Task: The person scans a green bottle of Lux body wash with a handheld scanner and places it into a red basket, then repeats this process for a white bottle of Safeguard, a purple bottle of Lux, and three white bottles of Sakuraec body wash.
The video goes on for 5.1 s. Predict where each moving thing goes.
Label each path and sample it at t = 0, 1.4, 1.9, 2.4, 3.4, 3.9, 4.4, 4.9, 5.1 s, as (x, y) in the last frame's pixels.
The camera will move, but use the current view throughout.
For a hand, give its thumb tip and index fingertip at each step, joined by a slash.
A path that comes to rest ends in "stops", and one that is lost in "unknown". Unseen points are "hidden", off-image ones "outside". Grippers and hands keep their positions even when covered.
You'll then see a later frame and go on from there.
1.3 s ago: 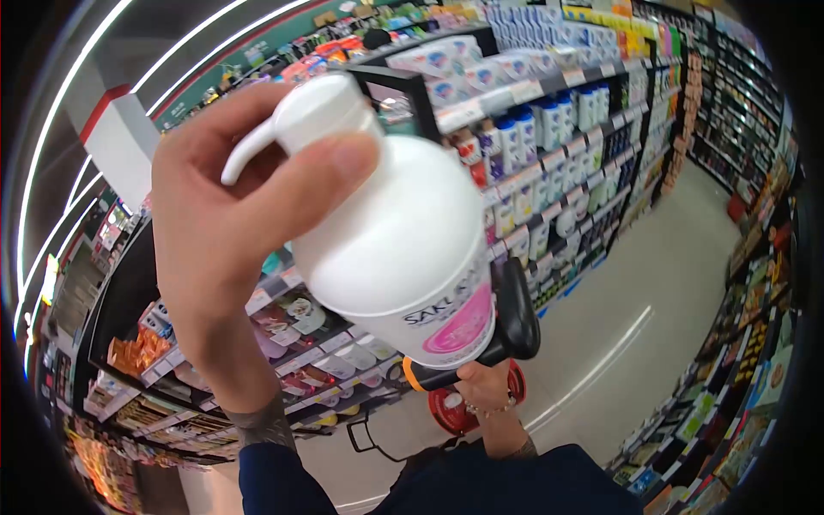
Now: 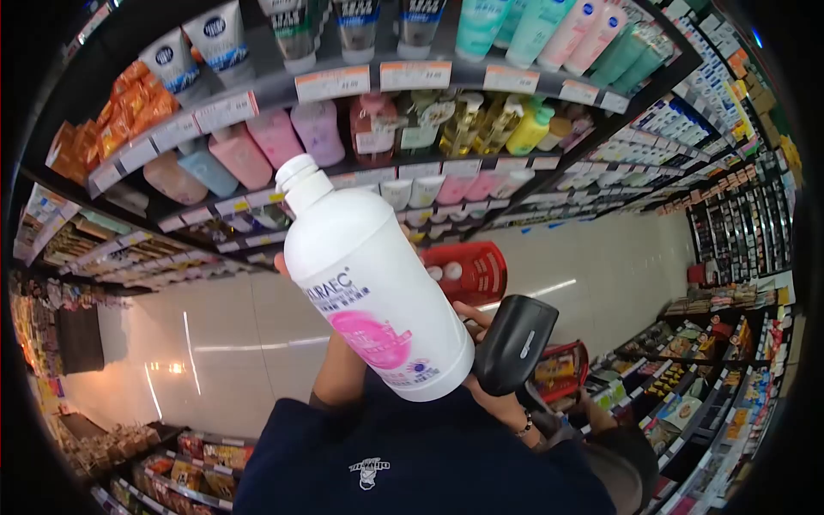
white Sakuraec pump bottle with pink label: (376, 290) (363, 286) (322, 269) (307, 278) (343, 338) (350, 316) (357, 316) (340, 329) (341, 329)
black handheld barcode scanner: (514, 348) (455, 301) (440, 300) (391, 342) (408, 302) (439, 300) (437, 306) (396, 337) (386, 346)
left hand: (292, 250)/(382, 221) (259, 263)/(286, 274) (296, 252)/(330, 251) (276, 266)/(309, 264) (298, 318)/(276, 291) (277, 307)/(300, 274) (318, 316)/(313, 284) (291, 311)/(321, 309) (298, 315)/(321, 313)
right hand: (440, 378)/(470, 312) (452, 316)/(419, 304) (425, 315)/(423, 312) (384, 371)/(389, 364) (421, 324)/(390, 312) (425, 341)/(412, 299) (411, 347)/(414, 295) (388, 363)/(388, 316) (388, 360)/(382, 316)

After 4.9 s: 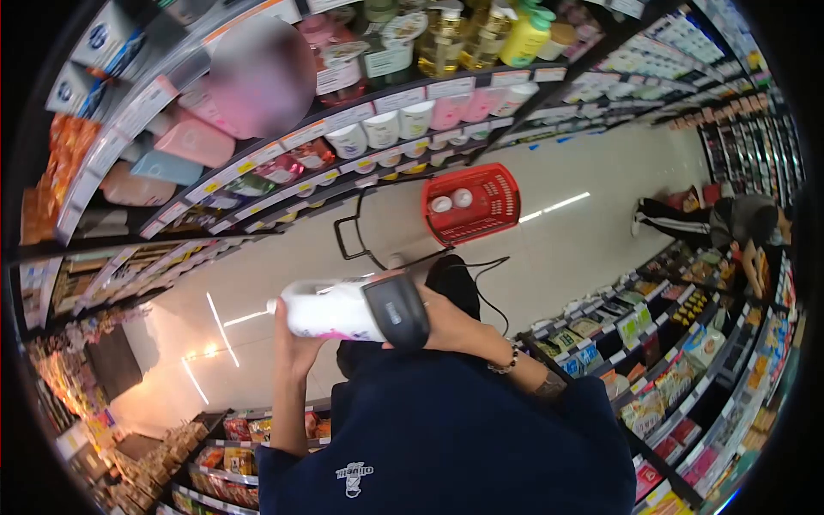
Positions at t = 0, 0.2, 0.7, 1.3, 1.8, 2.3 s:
white Sakuraec pump bottle with pink label: (332, 310) (334, 311) (332, 258) (364, 196) (356, 184) (349, 185)
black handheld barcode scanner: (397, 312) (386, 326) (397, 247) (428, 305) stops
left hand: (275, 300)/(311, 286) (285, 302)/(313, 290) (308, 260)/(299, 259) (374, 204)/(359, 187) (368, 187)/(345, 177) (348, 180)/(335, 185)
right hand: (392, 344)/(383, 289) (391, 341)/(375, 291) (389, 273)/(400, 247) (425, 316)/(434, 307) (430, 318)/(439, 303) (430, 321)/(437, 311)

